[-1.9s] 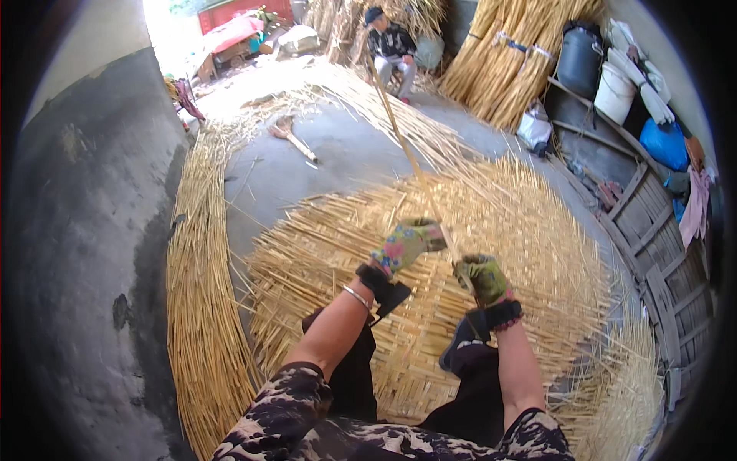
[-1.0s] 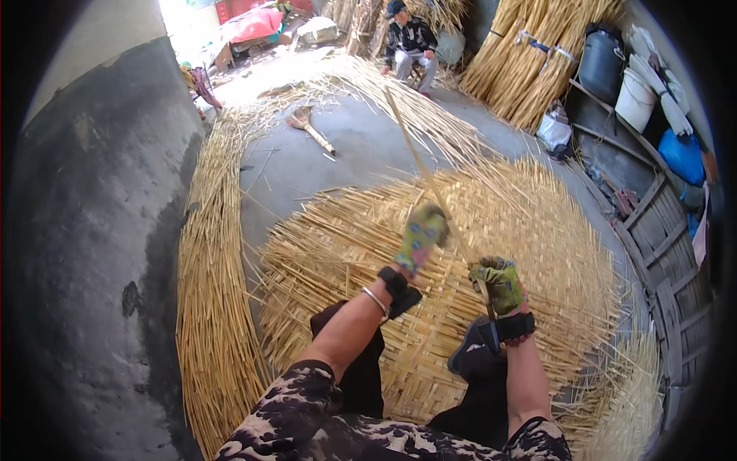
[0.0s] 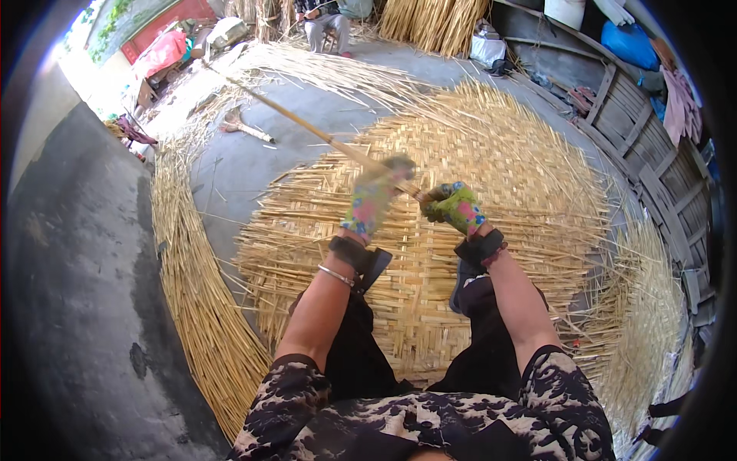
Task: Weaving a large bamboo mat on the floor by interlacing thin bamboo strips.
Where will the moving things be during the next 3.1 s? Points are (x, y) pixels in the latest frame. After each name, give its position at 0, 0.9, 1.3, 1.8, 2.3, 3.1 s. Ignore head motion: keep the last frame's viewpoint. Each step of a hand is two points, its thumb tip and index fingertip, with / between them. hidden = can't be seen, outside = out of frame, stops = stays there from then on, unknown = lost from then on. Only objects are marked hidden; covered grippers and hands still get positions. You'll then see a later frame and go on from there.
long thin bamboo strip: (322, 136) (307, 140) (326, 160) (335, 133) (392, 161) (375, 146)
left hand: (401, 174)/(404, 171) (397, 146)/(394, 138) (391, 163)/(391, 160) (388, 137)/(391, 138) (410, 176)/(412, 174) (420, 185)/(418, 185)
right hand: (431, 206)/(424, 201) (446, 145)/(447, 142) (449, 177)/(449, 174) (443, 153)/(445, 151) (451, 187)/(450, 185) (432, 188)/(432, 185)

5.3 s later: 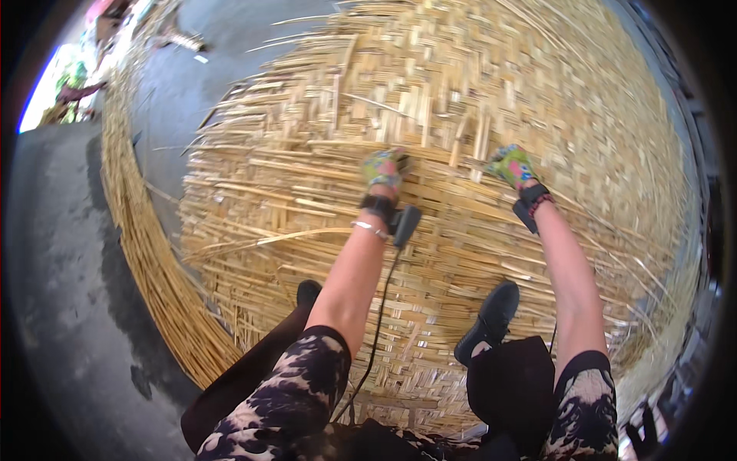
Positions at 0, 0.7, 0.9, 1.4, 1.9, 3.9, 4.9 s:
long thin bamboo strip: (334, 148) (373, 148) (370, 150) (372, 151) (371, 150) hidden hidden
left hand: (417, 159)/(411, 160) (444, 179)/(442, 152) (423, 193)/(416, 165) (463, 204)/(430, 181) (476, 197)/(432, 180) (293, 366)/(287, 365) (255, 381)/(261, 382)
right hand: (498, 161)/(500, 162) (481, 180)/(482, 167) (477, 184)/(480, 165) (480, 198)/(475, 166) (475, 191)/(475, 163) (587, 334)/(586, 322) (570, 334)/(567, 324)

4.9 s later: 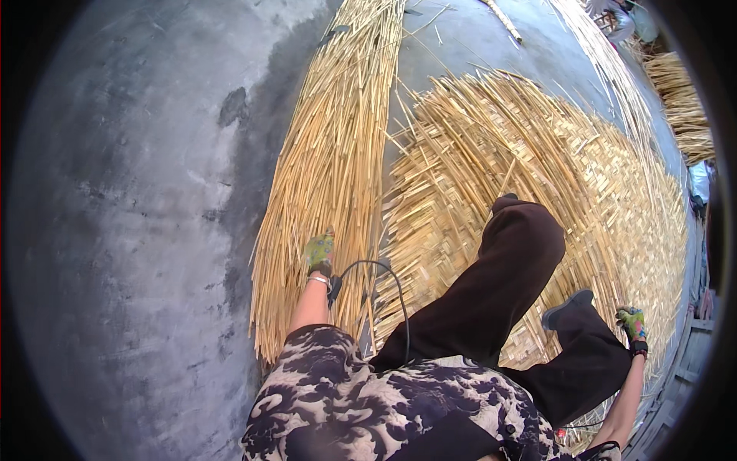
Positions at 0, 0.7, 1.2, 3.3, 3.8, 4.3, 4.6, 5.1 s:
long thin bamboo strip: hidden hidden (277, 206) (584, 183) hidden hidden hidden hidden
left hand: (331, 232)/(324, 240) (341, 269)/(336, 262) (313, 178)/(314, 181) (599, 227)/(599, 217) (583, 187)/(583, 182) (590, 191)/(588, 188) (593, 189)/(590, 185) (603, 178)/(602, 178)
right hand: (620, 313)/(617, 310) (624, 327)/(622, 325) (623, 283)/(621, 280) (621, 250)/(621, 245) (609, 220)/(609, 226) (607, 218)/(608, 220) (612, 215)/(612, 218) (626, 231)/(623, 230)

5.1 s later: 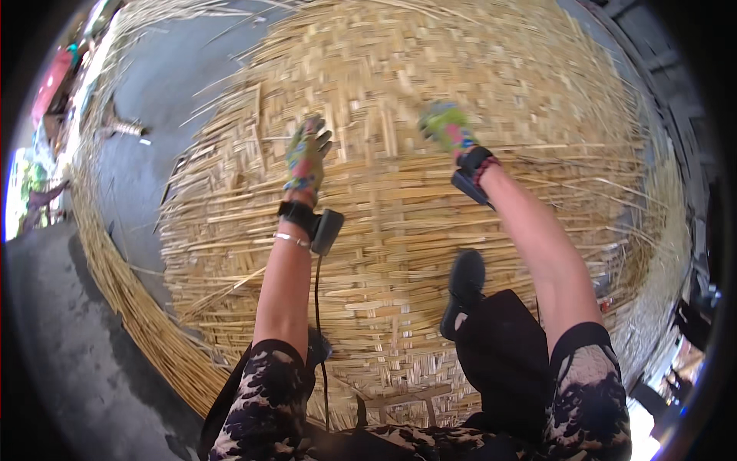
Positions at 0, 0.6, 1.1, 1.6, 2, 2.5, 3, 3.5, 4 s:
long thin bamboo strip: hidden (343, 142) (332, 143) (302, 158) (264, 166) (274, 174) (277, 180) (282, 174) hidden
left hand: (316, 130)/(320, 122) (327, 124)/(344, 132) (355, 137)/(361, 132) (320, 162)/(320, 154) (325, 149)/(326, 153) (318, 150)/(317, 154) (317, 168)/(314, 175) (389, 178)/(373, 151) (89, 264)/(87, 236)
right hand: (425, 119)/(419, 120) (409, 124)/(400, 128) (374, 143)/(373, 139) (392, 144)/(390, 141) (399, 146)/(399, 141) (397, 140)/(395, 132) (404, 158)/(401, 152) (403, 170)/(398, 150) (440, 202)/(437, 189)

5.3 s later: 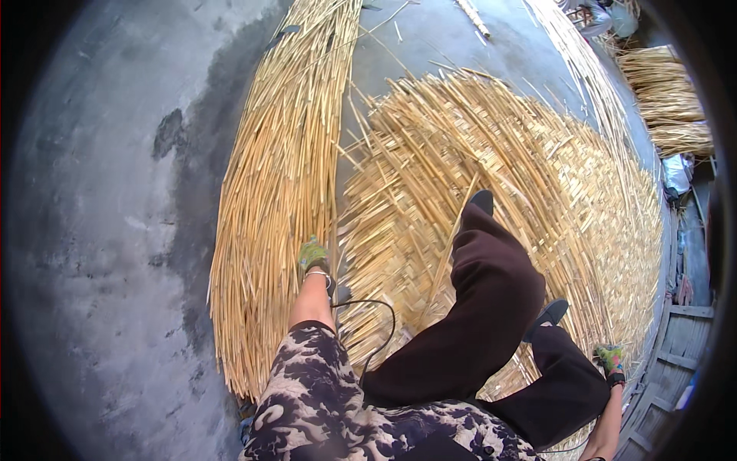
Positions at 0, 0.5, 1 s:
long thin bamboo strip: hidden (376, 185) (569, 412)
left hand: (322, 250)/(317, 243) (374, 229)/(382, 214) (535, 416)/(533, 451)
right hand: (600, 349)/(597, 351) (599, 322)/(597, 321) (629, 344)/(587, 332)

